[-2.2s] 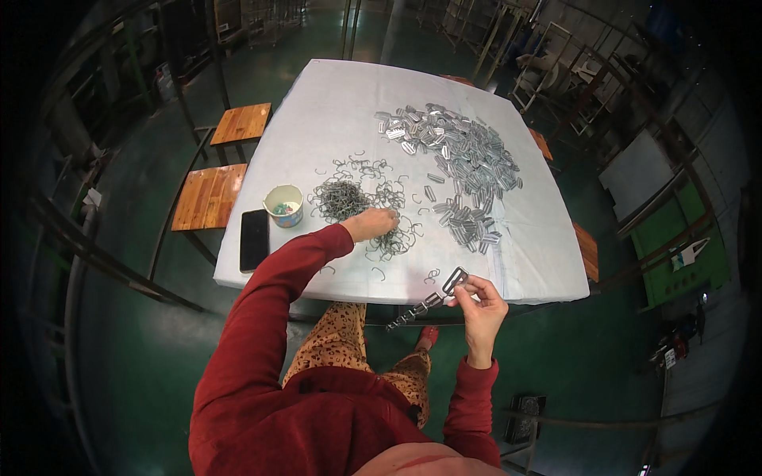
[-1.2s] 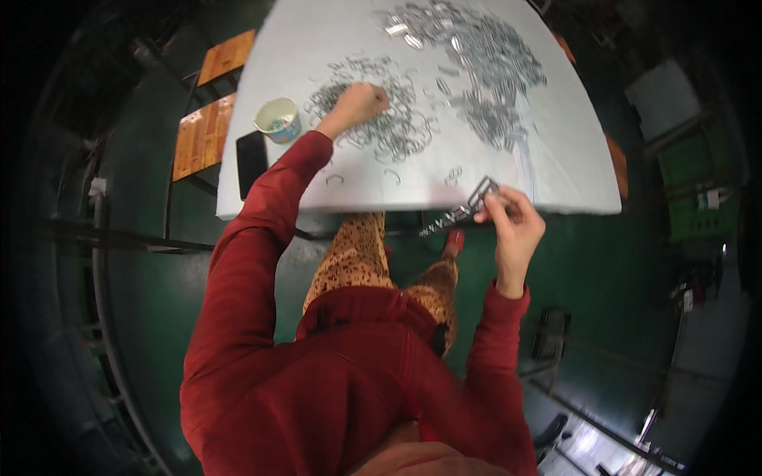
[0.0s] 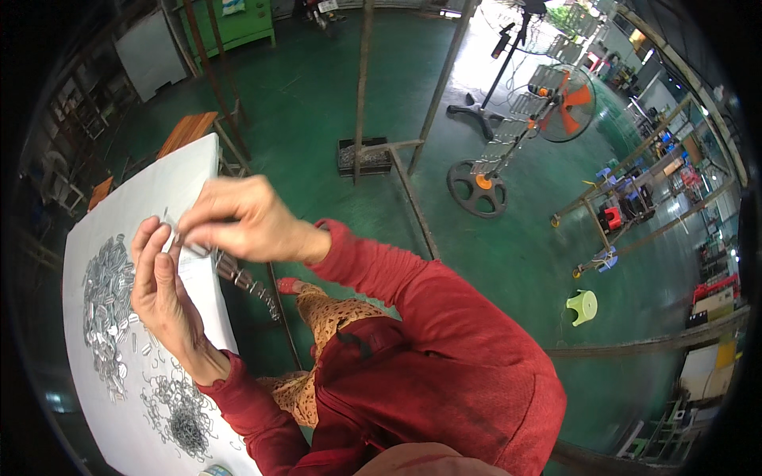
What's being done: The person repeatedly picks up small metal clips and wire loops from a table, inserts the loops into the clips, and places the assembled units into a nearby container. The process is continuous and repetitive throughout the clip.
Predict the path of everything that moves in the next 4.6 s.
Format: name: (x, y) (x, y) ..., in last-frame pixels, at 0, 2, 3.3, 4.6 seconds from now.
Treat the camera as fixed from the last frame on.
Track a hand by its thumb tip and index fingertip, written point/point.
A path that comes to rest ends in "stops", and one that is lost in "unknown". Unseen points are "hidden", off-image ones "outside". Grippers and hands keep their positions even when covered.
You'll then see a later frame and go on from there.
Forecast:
left hand: (164, 250)/(166, 235) (229, 306)/(231, 295) (181, 390)/(183, 391) (206, 359)/(207, 356)
right hand: (198, 236)/(187, 230) outside (180, 278)/(177, 273) (223, 332)/(216, 328)

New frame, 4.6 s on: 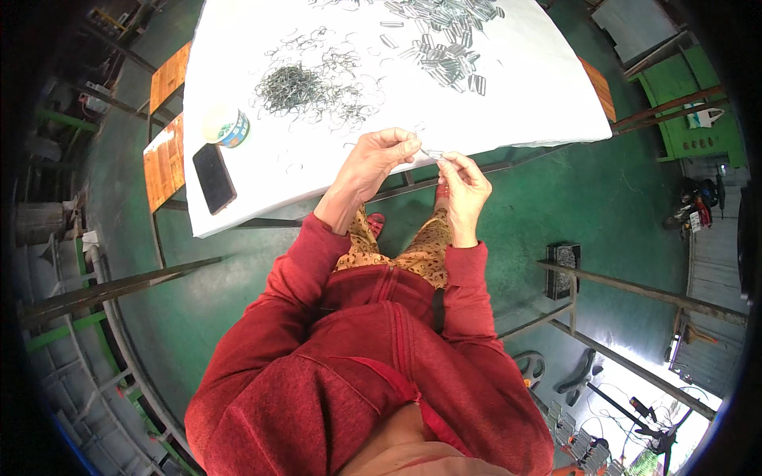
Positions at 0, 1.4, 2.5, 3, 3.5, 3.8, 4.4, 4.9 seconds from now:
chain of metal clips and wire loops: (431, 155) (408, 177) (434, 161) (449, 152) (457, 157) (450, 162) (443, 171) (444, 170)
left hand: (413, 144)/(416, 146) (405, 171)/(402, 170) (428, 178)/(425, 176) (345, 85)/(348, 82) (332, 83)/(334, 77) (335, 85)/(334, 81) (419, 137)/(419, 134) (445, 166)/(441, 160)
right hand: (440, 163)/(444, 155) (464, 78)/(465, 78) (442, 162)/(449, 145) (454, 159)/(463, 147) (462, 165)/(470, 152) (460, 166)/(468, 152) (449, 176)/(454, 165) (448, 180)/(454, 168)

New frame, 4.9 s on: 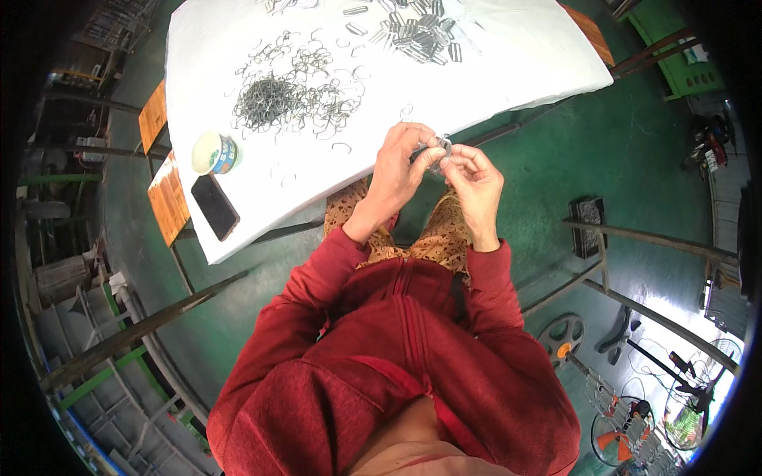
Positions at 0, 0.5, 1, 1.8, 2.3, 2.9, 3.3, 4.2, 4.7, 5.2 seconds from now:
chain of metal clips and wire loops: (438, 152) (440, 154) (426, 156) (431, 154) (426, 160) (433, 161) (427, 176) (426, 154) (416, 160) (435, 147)
left hand: (437, 149)/(432, 143) (433, 156)/(430, 154) (427, 163)/(422, 156) (435, 177)/(425, 162) (320, 76)/(313, 76) (312, 80)/(312, 68) (383, 109)/(385, 108) (423, 163)/(422, 157) (417, 173)/(413, 165) (430, 164)/(430, 158)
right hand: (444, 162)/(448, 148) (461, 74)/(460, 71) (463, 66)/(465, 63) (448, 148)/(452, 133) (440, 161)/(444, 149) (447, 161)/(451, 150) (441, 170)/(442, 151) (465, 81)/(461, 74) (445, 65)/(443, 50) (445, 136)/(446, 119)

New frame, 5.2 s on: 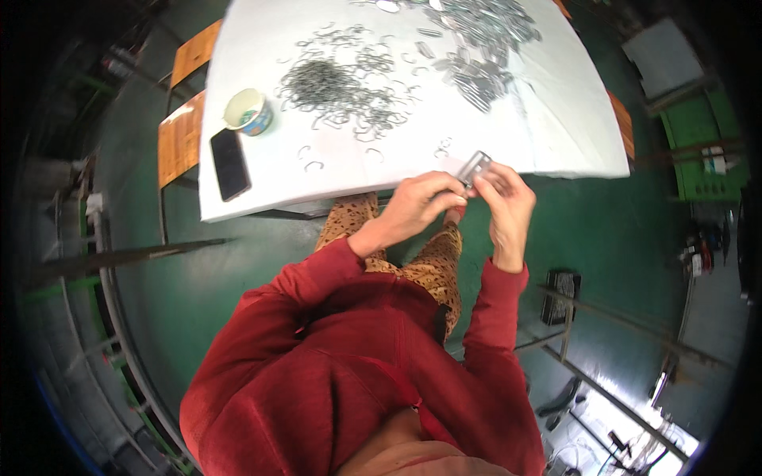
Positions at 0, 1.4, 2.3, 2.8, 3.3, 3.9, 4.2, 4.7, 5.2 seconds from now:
chain of metal clips and wire loops: (467, 186) (471, 200) (457, 198) (446, 207) (462, 202) (463, 187) (461, 185) (451, 202) (452, 205)
left hand: (458, 200)/(459, 194) (368, 88)/(369, 76) (462, 192)/(461, 187) (457, 195)/(459, 191) (460, 208)/(457, 202) (461, 193)/(459, 189) (454, 196)/(452, 188) (364, 68)/(362, 69) (382, 55)/(380, 48)
right hand: (478, 179)/(483, 165) (496, 199)/(500, 190) (467, 201)/(471, 193) (476, 200)/(474, 194) (483, 101)/(480, 100) (478, 180)/(484, 168) (475, 183)/(483, 172) (468, 207)/(475, 197) (478, 202)/(485, 192)

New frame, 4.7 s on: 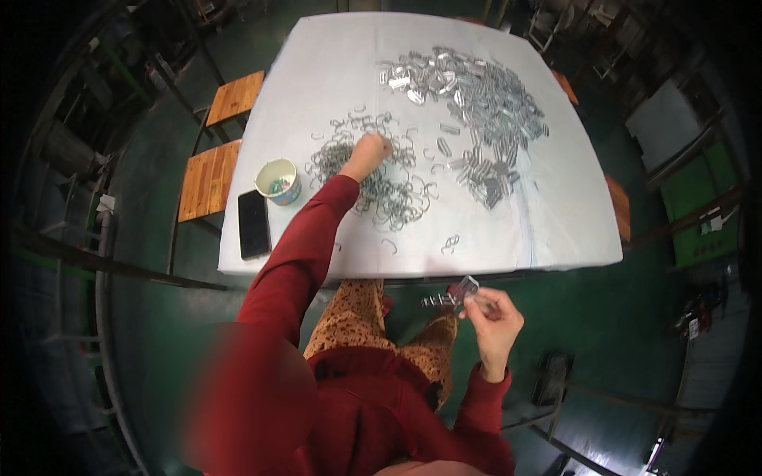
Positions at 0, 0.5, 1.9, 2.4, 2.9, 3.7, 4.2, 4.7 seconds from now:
chain of metal clips and wire loops: (454, 295) (454, 298) (480, 294) (464, 298) (456, 299) (451, 315) (451, 311) (450, 294)
slotted metal clip: hidden hidden hidden hidden hidden (491, 229) (491, 231) (477, 254)
left hand: (389, 156)/(387, 156) (408, 147)/(407, 139) (472, 299)/(477, 293) (457, 304)/(462, 295) (449, 304)/(454, 298) (447, 321)/(447, 316) (447, 316)/(448, 312) (446, 299)/(448, 293)
right hand: (468, 301)/(475, 292) (477, 297)/(484, 289) (543, 230)/(546, 216) (485, 190)/(488, 178) (534, 211)/(526, 207) (496, 238)/(504, 223) (497, 247)/(499, 237) (478, 262)/(479, 245)

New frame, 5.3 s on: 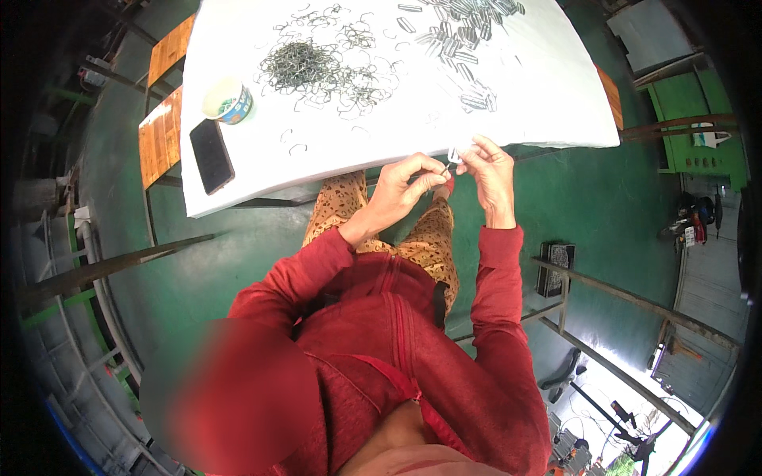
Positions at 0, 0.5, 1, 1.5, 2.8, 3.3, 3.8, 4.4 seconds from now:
left hand: (439, 178)/(442, 175) (442, 179)/(444, 174) (444, 179)/(446, 174) (439, 184)/(442, 177) (378, 38)/(378, 40) (423, 101)/(428, 91) (451, 162)/(451, 158) (443, 159)/(444, 157)
right hand: (462, 149)/(465, 138) (463, 150)/(466, 137) (467, 161)/(469, 146) (461, 167)/(476, 149) (460, 172)/(468, 161) (459, 174)/(466, 164) (456, 174)/(462, 162) (497, 99)/(493, 98)

